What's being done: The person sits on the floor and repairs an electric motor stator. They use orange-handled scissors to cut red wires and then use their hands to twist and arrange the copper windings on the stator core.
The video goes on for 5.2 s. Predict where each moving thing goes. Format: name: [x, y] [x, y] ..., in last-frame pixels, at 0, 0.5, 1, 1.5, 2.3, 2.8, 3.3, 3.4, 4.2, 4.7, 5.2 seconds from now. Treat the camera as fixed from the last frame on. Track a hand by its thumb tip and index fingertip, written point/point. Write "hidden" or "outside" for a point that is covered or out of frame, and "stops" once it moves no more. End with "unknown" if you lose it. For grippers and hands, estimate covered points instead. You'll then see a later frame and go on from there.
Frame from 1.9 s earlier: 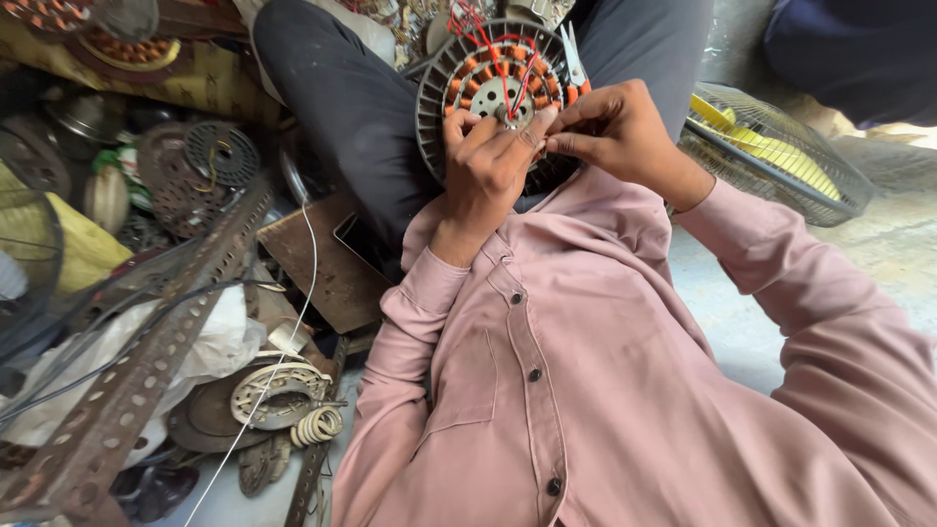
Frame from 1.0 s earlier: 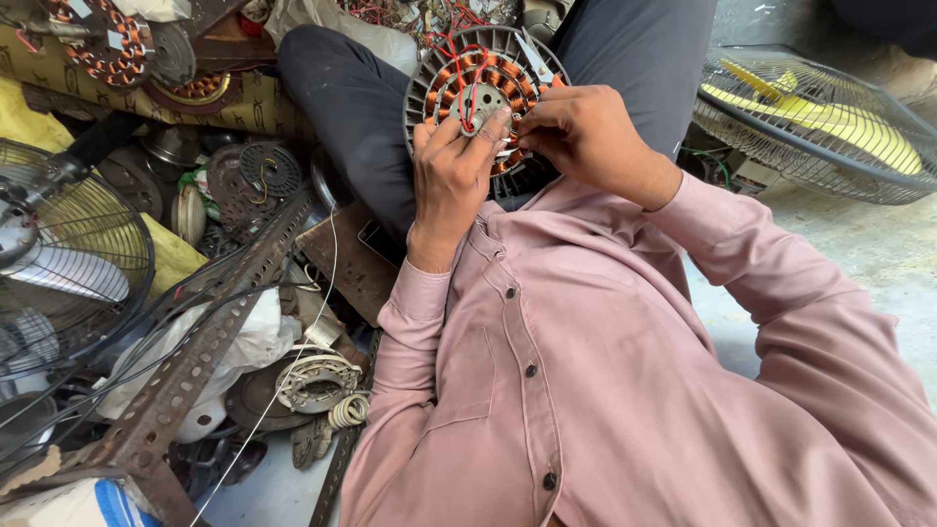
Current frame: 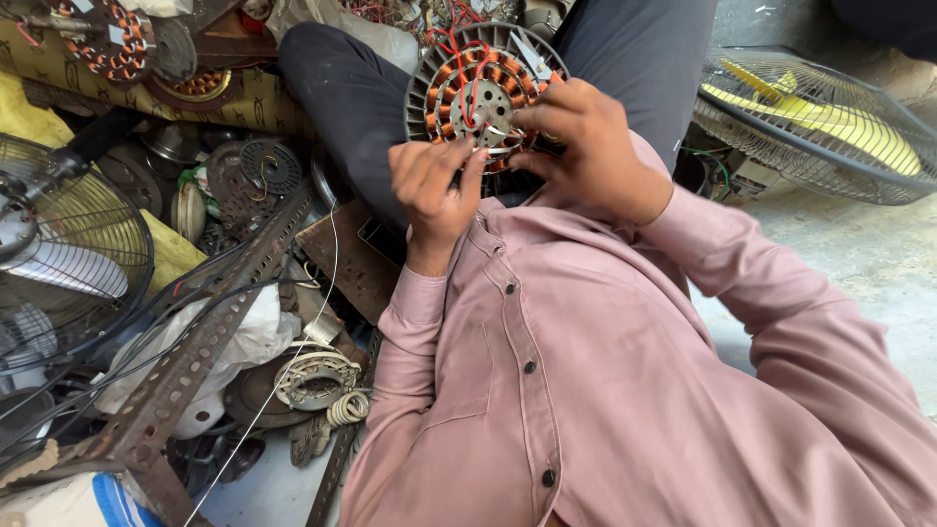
left hand: [487, 148]/[478, 135] [493, 130]/[496, 119] [488, 125]/[497, 113] [489, 124]/[492, 114] [489, 124]/[492, 112] [489, 124]/[485, 116] [489, 126]/[483, 120] [489, 127]/[485, 119] [474, 149]/[473, 139] [495, 151]/[495, 136] [498, 159]/[505, 140]
right hand: [515, 165]/[516, 124] [503, 139]/[512, 123] [509, 139]/[517, 120] [511, 145]/[514, 121] [512, 146]/[508, 118] [515, 136]/[505, 112] [518, 133]/[514, 115] [520, 133]/[513, 114] [535, 141]/[534, 126] [508, 165]/[516, 150] [509, 171]/[527, 165]

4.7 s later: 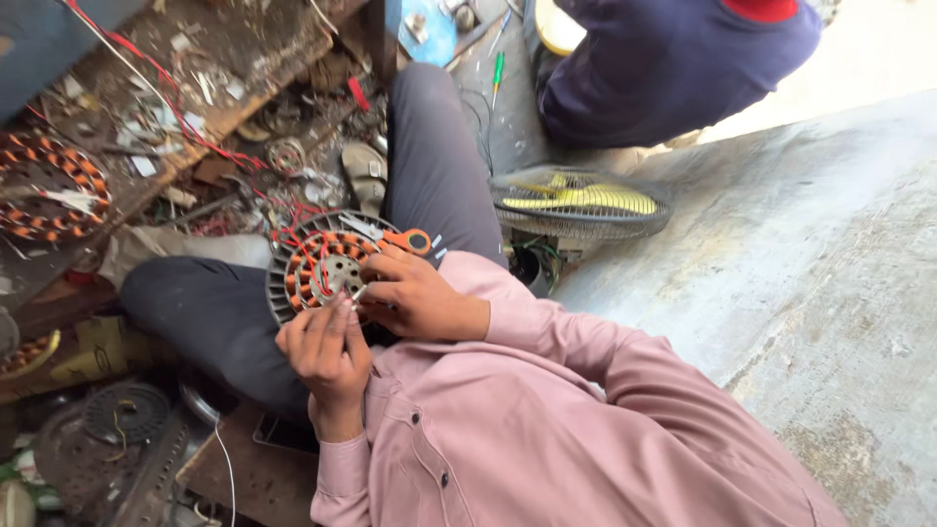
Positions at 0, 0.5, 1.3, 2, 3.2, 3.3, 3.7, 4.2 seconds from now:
motor stator with copper windings and red wires: [331, 274] [339, 287] [337, 295] stops
right hand: [367, 316]/[368, 302] [370, 320]/[382, 310] [369, 312]/[374, 303] [363, 307]/[368, 297] [354, 299]/[372, 290] [361, 306]/[375, 293] [379, 313]/[372, 298] [377, 311]/[364, 303]

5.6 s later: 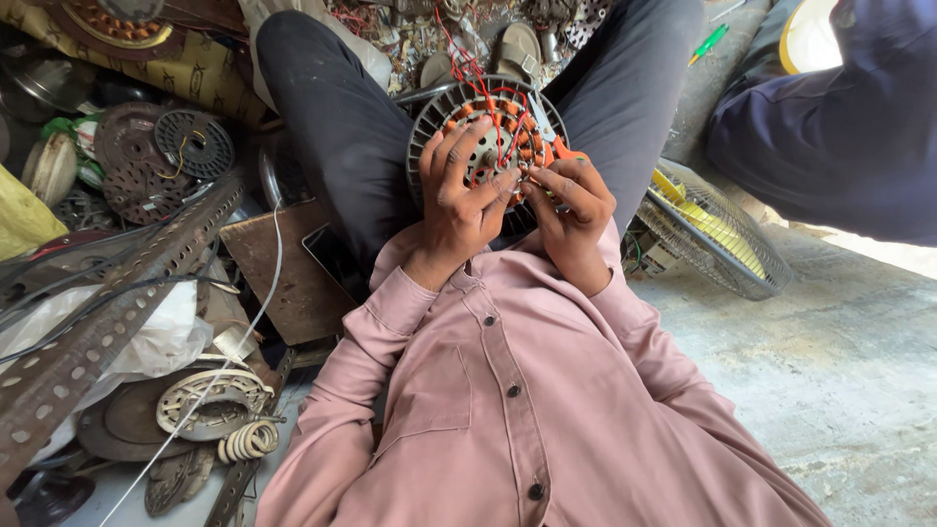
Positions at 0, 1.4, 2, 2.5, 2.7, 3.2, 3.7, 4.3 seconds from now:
left hand: [513, 181]/[517, 167] [519, 195]/[513, 192] [519, 189]/[518, 181] stops
right hand: [525, 185]/[535, 169] outside [570, 203]/[573, 198] [545, 187]/[546, 187] [543, 187]/[542, 186] [544, 192]/[541, 182] [534, 193]/[533, 184] [540, 188]/[539, 182]

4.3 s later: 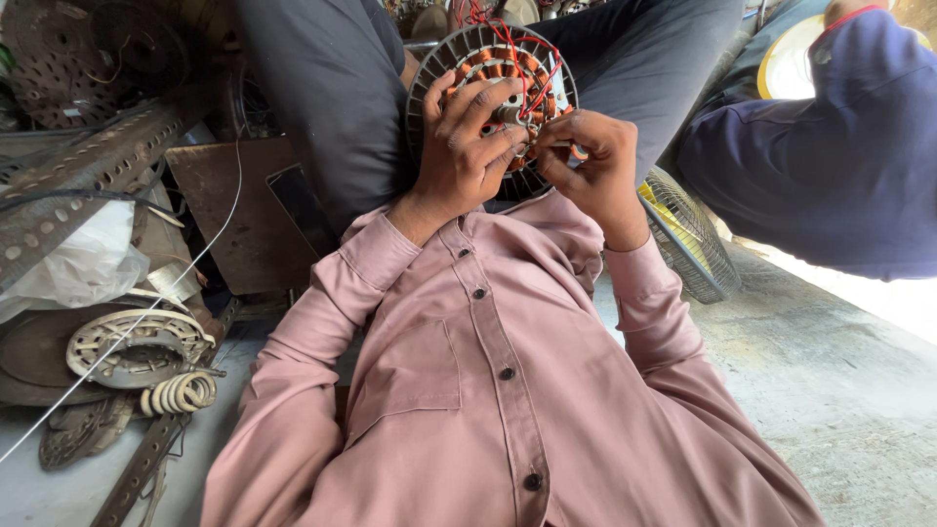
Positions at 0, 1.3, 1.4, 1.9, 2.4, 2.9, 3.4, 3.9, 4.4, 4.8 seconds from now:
left hand: [519, 142]/[523, 134] [507, 121]/[524, 87] [509, 123]/[522, 87] [525, 139]/[508, 117] [534, 143]/[551, 125] [533, 149]/[543, 132] [530, 151]/[542, 137] [528, 138]/[520, 147] [531, 142]/[541, 131] [534, 142]/[545, 124]
right hand: [545, 149]/[546, 142] [535, 134]/[542, 130] [532, 128]/[535, 118] [554, 132]/[564, 126] [552, 146]/[564, 132] [562, 144]/[592, 134] [560, 137]/[559, 123] [552, 145]/[551, 138] [554, 144]/[553, 134] [555, 138]/[548, 127]

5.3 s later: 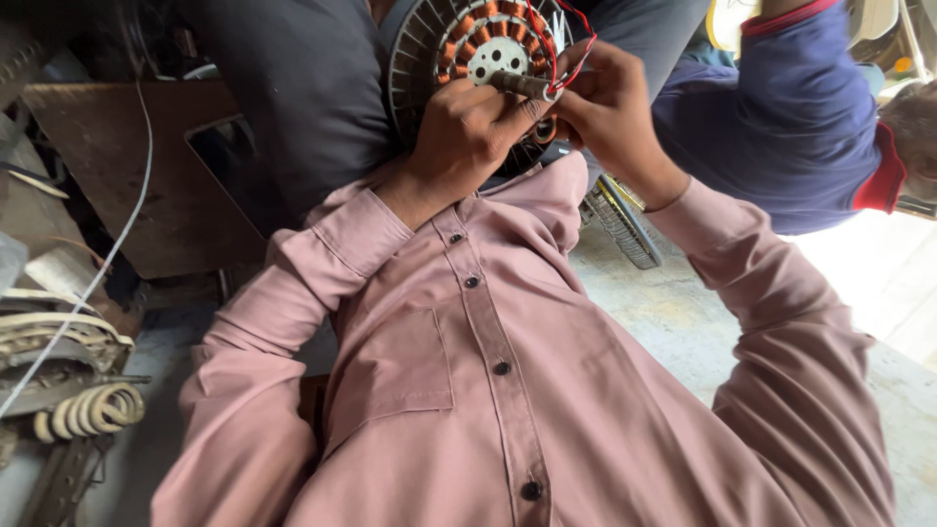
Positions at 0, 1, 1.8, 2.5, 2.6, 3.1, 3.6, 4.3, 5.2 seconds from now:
right hand: [547, 84]/[554, 79] [562, 106]/[554, 90] [557, 117]/[559, 91] [555, 116]/[554, 102] [547, 106]/[548, 107] [553, 115]/[547, 116] [550, 127]/[550, 99] [559, 124]/[570, 116] [566, 121]/[569, 96]

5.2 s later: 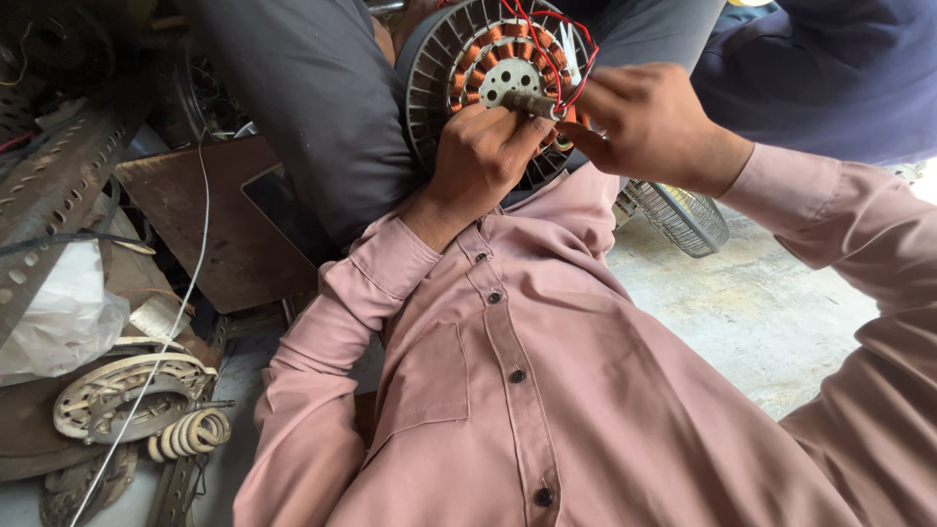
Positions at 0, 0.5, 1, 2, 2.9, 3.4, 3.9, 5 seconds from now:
left hand: [541, 129]/[559, 103] [542, 124]/[560, 96] [538, 125]/[561, 100] [536, 120]/[548, 106] [513, 119]/[553, 93] [517, 117]/[551, 84] [522, 115]/[549, 83] [523, 118]/[555, 72]
right hand: [576, 124]/[577, 98] [569, 120]/[574, 109] [566, 124]/[557, 107] [565, 117]/[564, 104] [556, 119]/[559, 102] [546, 124]/[551, 110] [545, 122]/[552, 109] [551, 116]/[561, 102]

